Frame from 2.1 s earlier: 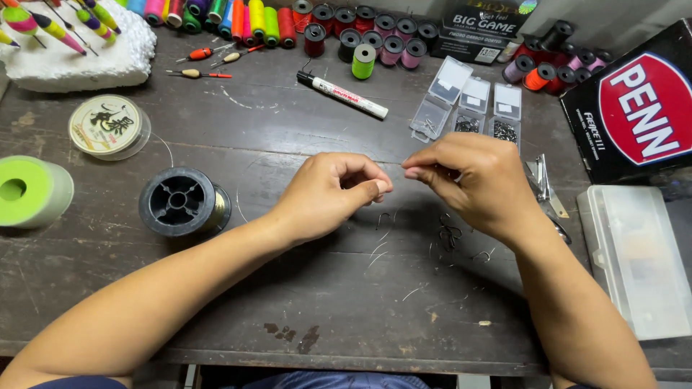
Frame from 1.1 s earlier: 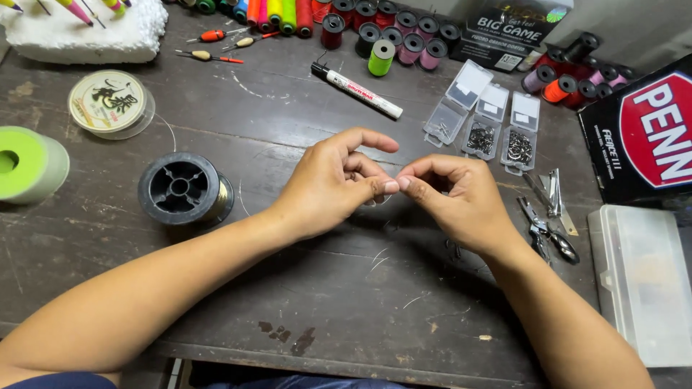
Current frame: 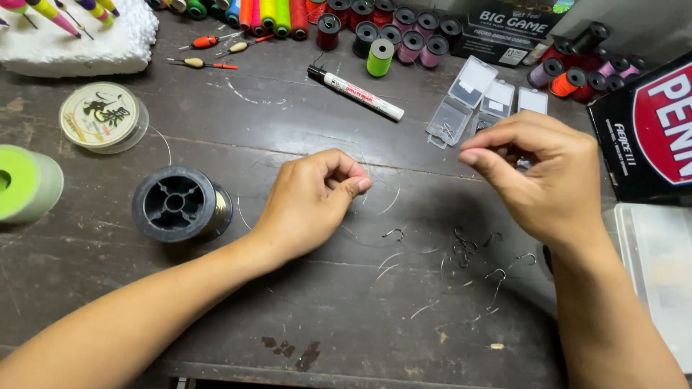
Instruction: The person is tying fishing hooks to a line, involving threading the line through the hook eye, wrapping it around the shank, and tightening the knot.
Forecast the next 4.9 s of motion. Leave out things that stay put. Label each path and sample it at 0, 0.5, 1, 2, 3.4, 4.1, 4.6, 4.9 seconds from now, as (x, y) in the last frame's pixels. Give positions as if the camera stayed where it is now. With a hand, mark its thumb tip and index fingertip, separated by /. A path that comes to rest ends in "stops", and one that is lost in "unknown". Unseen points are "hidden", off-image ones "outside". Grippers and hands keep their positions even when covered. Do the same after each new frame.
thin clear fishing line: (397, 189) (387, 201) (383, 191) (384, 195) (393, 193) (390, 197) (385, 196) (384, 198)
left hand: (363, 182)/(362, 188) (371, 182)/(368, 186) (375, 185)/(375, 189) (375, 200)/(372, 197) (368, 188)/(366, 194) (373, 191)/(368, 196) (371, 198)/(370, 200) (372, 199)/(371, 202)
right hand: (459, 149)/(468, 150) (398, 199)/(405, 192) (387, 197)/(407, 188) (388, 196)/(392, 191) (429, 186)/(437, 179) (393, 210)/(412, 180) (387, 205)/(408, 183) (387, 202)/(381, 163)

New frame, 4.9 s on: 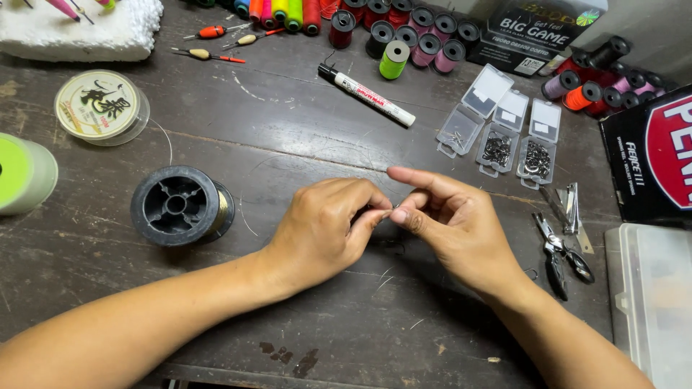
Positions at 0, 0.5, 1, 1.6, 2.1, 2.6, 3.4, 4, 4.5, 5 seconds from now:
right hand: (396, 214)/(391, 172) (391, 217)/(387, 201) (461, 174)/(473, 176) (411, 201)/(413, 196) (474, 161)/(470, 167) (402, 228)/(418, 199) (464, 194)/(479, 187) (401, 222)/(422, 216) (398, 213)/(427, 210) (391, 218)/(391, 209)

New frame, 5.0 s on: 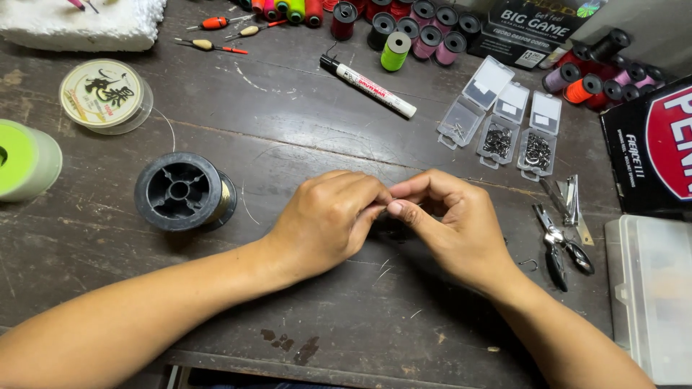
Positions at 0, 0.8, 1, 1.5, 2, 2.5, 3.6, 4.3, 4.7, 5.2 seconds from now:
thin clear fishing line: (389, 202) (403, 194) (403, 194) (405, 193) (406, 190) (407, 191) (375, 177) (375, 184) stops
black fishing hook: (398, 236) (398, 236) (398, 236) (398, 236) (398, 236) (398, 236) hidden (491, 204) (479, 208) (465, 215)
left hand: (383, 204)/(379, 205) (378, 193)/(375, 197) (381, 194)/(384, 182) (371, 188)/(384, 186) (367, 192)/(379, 193) (367, 193)/(379, 194) (373, 164)/(379, 162) (368, 175)/(371, 174) (354, 176)/(358, 179) (333, 150)/(338, 151)
right hand: (390, 207)/(390, 198) (497, 147)/(501, 147) (525, 134)/(527, 133) (575, 115)/(569, 113) (563, 109)/(576, 116) (555, 114)/(577, 112) (365, 238)/(360, 183) (479, 162)/(475, 159) (472, 188)/(475, 186) (472, 167)/(479, 175)

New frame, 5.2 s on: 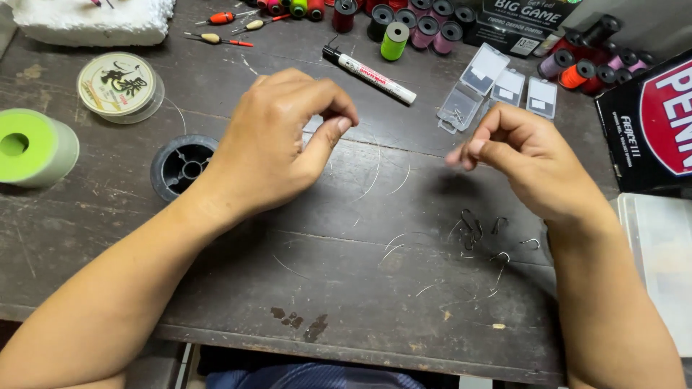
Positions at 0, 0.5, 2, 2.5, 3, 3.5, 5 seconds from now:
thin clear fishing line: (378, 162) (409, 165) (357, 161) (366, 181) (408, 158) (445, 145) (415, 162)
black fishing hook: (467, 187) (453, 193) hidden hidden hidden hidden (491, 177)
left hand: (341, 124)/(345, 126) (387, 172)/(390, 173) (266, 106)/(264, 103) (282, 248)/(265, 269) (373, 137)/(384, 139) (436, 147)/(435, 148) (394, 157)/(378, 162)
right hand: (472, 144)/(480, 151) (436, 158)/(440, 163) (404, 167)/(409, 176) (423, 151)/(428, 162) (451, 135)/(452, 145) (434, 151)/(437, 150) (477, 141)/(480, 151)

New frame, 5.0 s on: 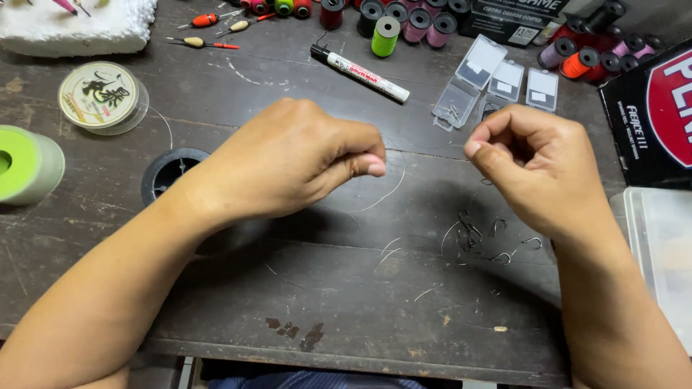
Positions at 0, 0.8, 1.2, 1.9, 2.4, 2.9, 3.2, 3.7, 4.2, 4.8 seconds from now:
thin clear fishing line: (405, 169) (422, 180) (418, 173) (405, 176) (405, 177) (407, 169) (403, 170) (402, 168) (403, 167) (400, 172)
left hand: (380, 166)/(366, 170) (421, 181)/(417, 184) (417, 173)/(416, 174) (390, 164)/(403, 156) (393, 171)/(398, 171) (397, 169)/(391, 169) (397, 167)/(389, 169) (396, 167)/(391, 169) (392, 176)/(390, 176) (391, 169)/(388, 175)
right hand: (471, 143)/(474, 153) (415, 176)/(411, 180) (415, 176)/(416, 183) (411, 174)/(410, 173) (411, 173)/(411, 175) (413, 169)/(416, 167) (407, 170)/(408, 147) (406, 167)/(408, 155) (411, 167)/(407, 159) (405, 171)/(403, 162)

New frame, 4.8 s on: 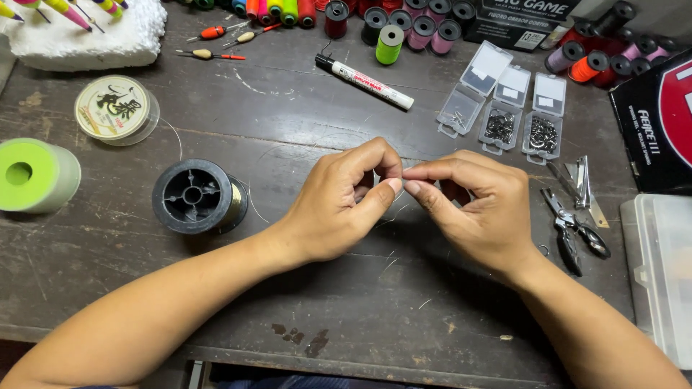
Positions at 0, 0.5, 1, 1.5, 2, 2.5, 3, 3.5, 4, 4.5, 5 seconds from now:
left hand: (394, 182)/(391, 188) (400, 183)/(399, 172) (404, 181)/(410, 173) (395, 184)/(400, 183) (389, 182)/(391, 182) (392, 179)/(407, 177) (395, 180)/(402, 181) (389, 180)/(396, 177) (399, 178)/(407, 174) (370, 180)/(391, 177) (385, 177)/(392, 181)
right hand: (409, 183)/(407, 174) (415, 184)/(414, 182) (422, 176)/(423, 180) (413, 174)/(414, 169) (411, 184)/(410, 184) (425, 180)/(423, 187) (413, 179)/(418, 163) (413, 188)/(413, 183) (423, 179)/(420, 183) (411, 182)/(417, 154) (411, 166)/(413, 168)

